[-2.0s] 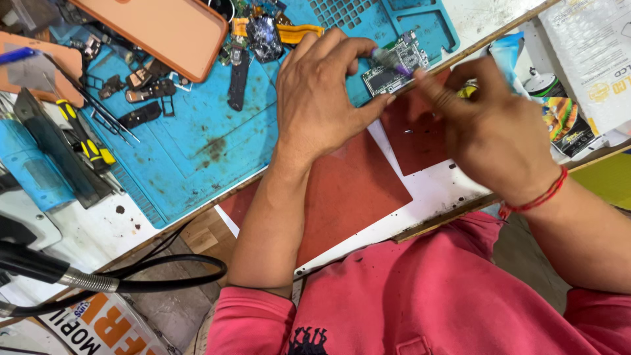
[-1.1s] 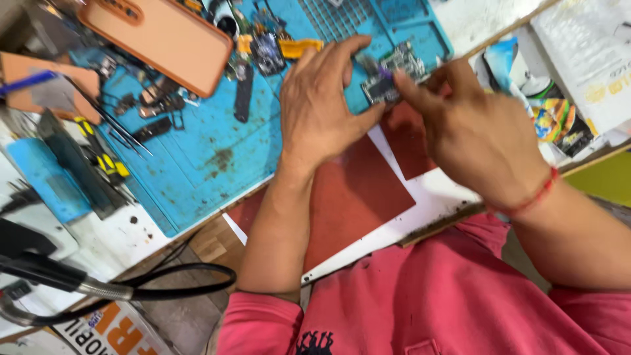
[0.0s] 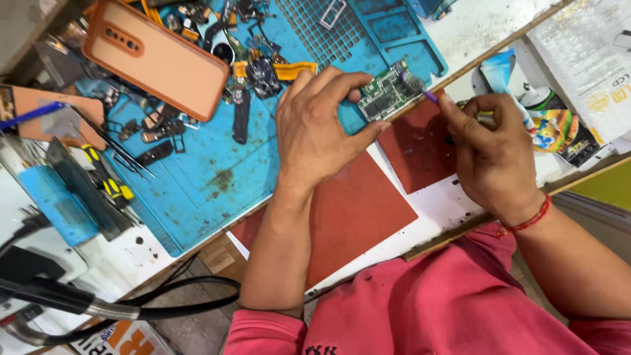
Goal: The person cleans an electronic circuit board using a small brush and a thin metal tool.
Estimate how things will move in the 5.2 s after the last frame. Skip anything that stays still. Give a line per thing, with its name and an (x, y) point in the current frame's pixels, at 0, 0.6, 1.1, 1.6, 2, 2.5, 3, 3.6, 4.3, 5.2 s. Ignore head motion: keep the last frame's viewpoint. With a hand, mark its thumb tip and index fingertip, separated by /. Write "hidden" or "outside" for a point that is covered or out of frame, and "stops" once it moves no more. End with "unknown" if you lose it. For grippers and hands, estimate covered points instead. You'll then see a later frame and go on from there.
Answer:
small purple-handled brush: (426, 93) (397, 111) (422, 88) (411, 116) (422, 95) (412, 108) (391, 119) (412, 88) (399, 106) (389, 117)
left hand: (380, 125)/(370, 83) (380, 121)/(367, 82) (382, 124)/(368, 83) (379, 126)/(369, 85) (382, 123)/(371, 84) (380, 126)/(366, 87) (379, 125)/(366, 84) (383, 127)/(366, 87) (378, 128)/(358, 57) (379, 126)/(364, 81)
right hand: (466, 129)/(440, 97) (453, 140)/(414, 113) (470, 124)/(440, 92) (466, 149)/(426, 125) (462, 133)/(432, 99) (448, 141)/(409, 114) (440, 157)/(402, 132) (458, 125)/(428, 94) (453, 146)/(412, 110) (449, 152)/(407, 125)

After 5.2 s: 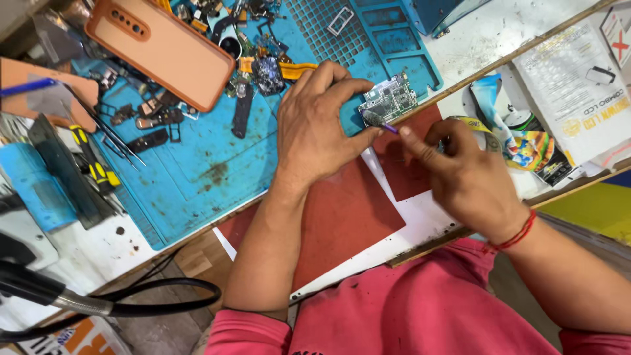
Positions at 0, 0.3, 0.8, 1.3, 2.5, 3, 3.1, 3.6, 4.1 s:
small purple-handled brush: (385, 126) (417, 97) (418, 118) (392, 131) (385, 126) (424, 90) (443, 86) (405, 115) (380, 116)
right hand: (438, 163)/(403, 135) (457, 132)/(430, 99) (456, 157)/(431, 123) (430, 174)/(405, 145) (430, 167)/(399, 137) (454, 134)/(438, 102) (474, 124)/(458, 96) (437, 149)/(412, 114) (426, 160)/(397, 130)

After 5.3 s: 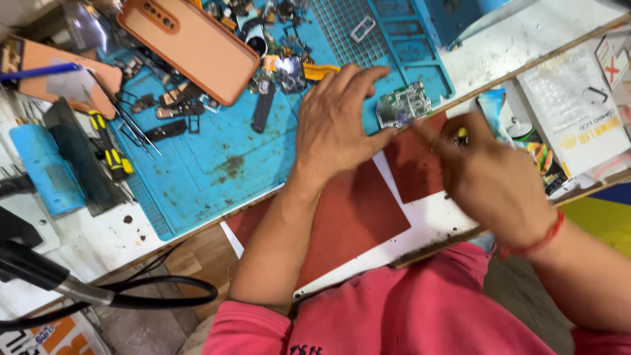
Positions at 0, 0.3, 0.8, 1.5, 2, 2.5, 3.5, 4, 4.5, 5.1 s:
small purple-handled brush: (402, 117) (404, 117) (424, 117) (403, 102) (421, 121) (414, 127) (426, 119) (426, 108) (394, 131) (401, 111)
left hand: (392, 131)/(386, 69) (388, 137)/(382, 79) (390, 134)/(386, 94) (391, 136)/(387, 75) (390, 133)/(386, 92) (393, 132)/(391, 90) (391, 134)/(388, 90) (390, 134)/(385, 90) (388, 134)/(387, 90) (390, 135)/(380, 96)
right hand: (447, 154)/(414, 120) (444, 157)/(419, 121) (462, 150)/(434, 120) (445, 143)/(420, 108) (455, 153)/(428, 121) (449, 170)/(426, 136) (455, 159)/(437, 124) (457, 147)/(436, 116) (442, 177)/(408, 144) (446, 146)/(420, 115)

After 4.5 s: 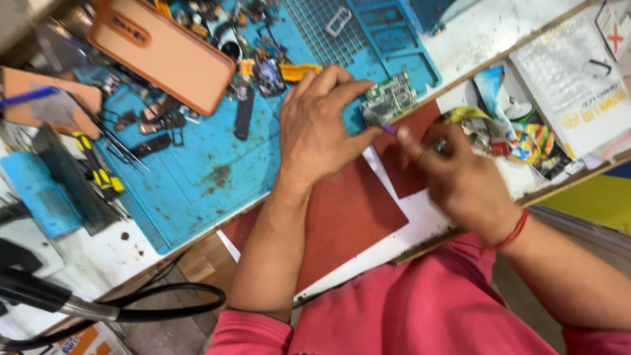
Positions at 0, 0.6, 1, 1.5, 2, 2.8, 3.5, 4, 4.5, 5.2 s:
small purple-handled brush: (385, 126) (389, 105) (381, 125) (385, 122) (390, 119) (404, 107) (408, 132) (376, 97) (418, 97) (418, 108)
right hand: (438, 170)/(399, 139) (438, 138)/(408, 109) (426, 162)/(397, 135) (428, 164)/(401, 134) (438, 159)/(407, 126) (440, 142)/(411, 113) (453, 172)/(422, 134) (419, 145)/(399, 111) (452, 133)/(429, 102) (456, 151)/(431, 114)

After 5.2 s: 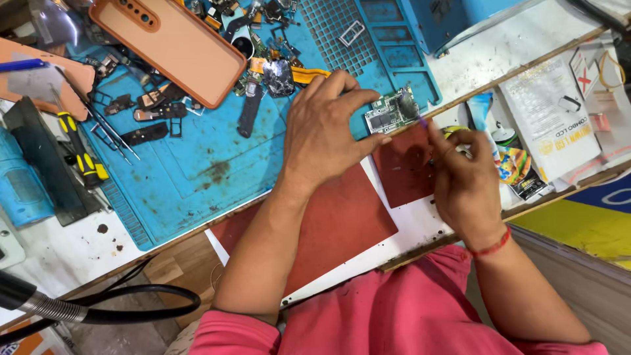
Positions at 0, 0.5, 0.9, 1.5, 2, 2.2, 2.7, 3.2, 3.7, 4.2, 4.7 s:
small purple-handled brush: (418, 117) (422, 114) (404, 126) (394, 132) (382, 128) (392, 125) (380, 123) (412, 116) (399, 117) (383, 130) (407, 125)
left hand: (382, 142)/(375, 99) (383, 139)/(372, 98) (384, 137)/(373, 94) (380, 134)/(373, 91) (380, 131)/(371, 89) (383, 133)/(373, 90) (380, 133)/(375, 80) (382, 133)/(372, 94) (385, 130)/(375, 88) (374, 134)/(370, 88) (383, 137)/(374, 92)
right hand: (448, 161)/(431, 125) (442, 156)/(432, 126) (442, 169)/(420, 132) (432, 175)/(406, 142) (426, 172)/(397, 140) (426, 169)/(401, 134) (410, 168)/(396, 131) (446, 156)/(423, 119) (438, 167)/(414, 127) (425, 175)/(398, 144) (441, 160)/(418, 127)

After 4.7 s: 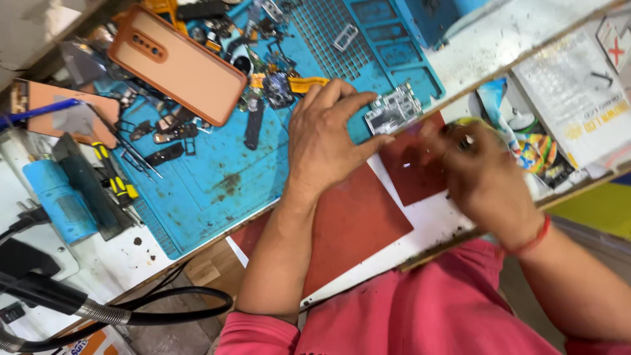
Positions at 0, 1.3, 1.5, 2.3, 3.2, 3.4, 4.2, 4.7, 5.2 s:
small purple-handled brush: (412, 127) (413, 110) (408, 116) (407, 119) (403, 102) (390, 114) (391, 136) (414, 109) (391, 128)
left hand: (387, 142)/(374, 98) (380, 139)/(367, 102) (381, 142)/(366, 106) (382, 140)/(367, 104) (385, 141)/(366, 87) (382, 143)/(367, 88) (375, 140)/(362, 92) (372, 134)/(356, 102) (380, 135)/(360, 105)
right hand: (452, 160)/(422, 129) (451, 149)/(426, 113) (448, 157)/(422, 121) (444, 150)/(421, 122) (445, 141)/(419, 106) (431, 159)/(410, 122) (438, 177)/(404, 138) (448, 161)/(427, 124) (439, 159)/(404, 128)

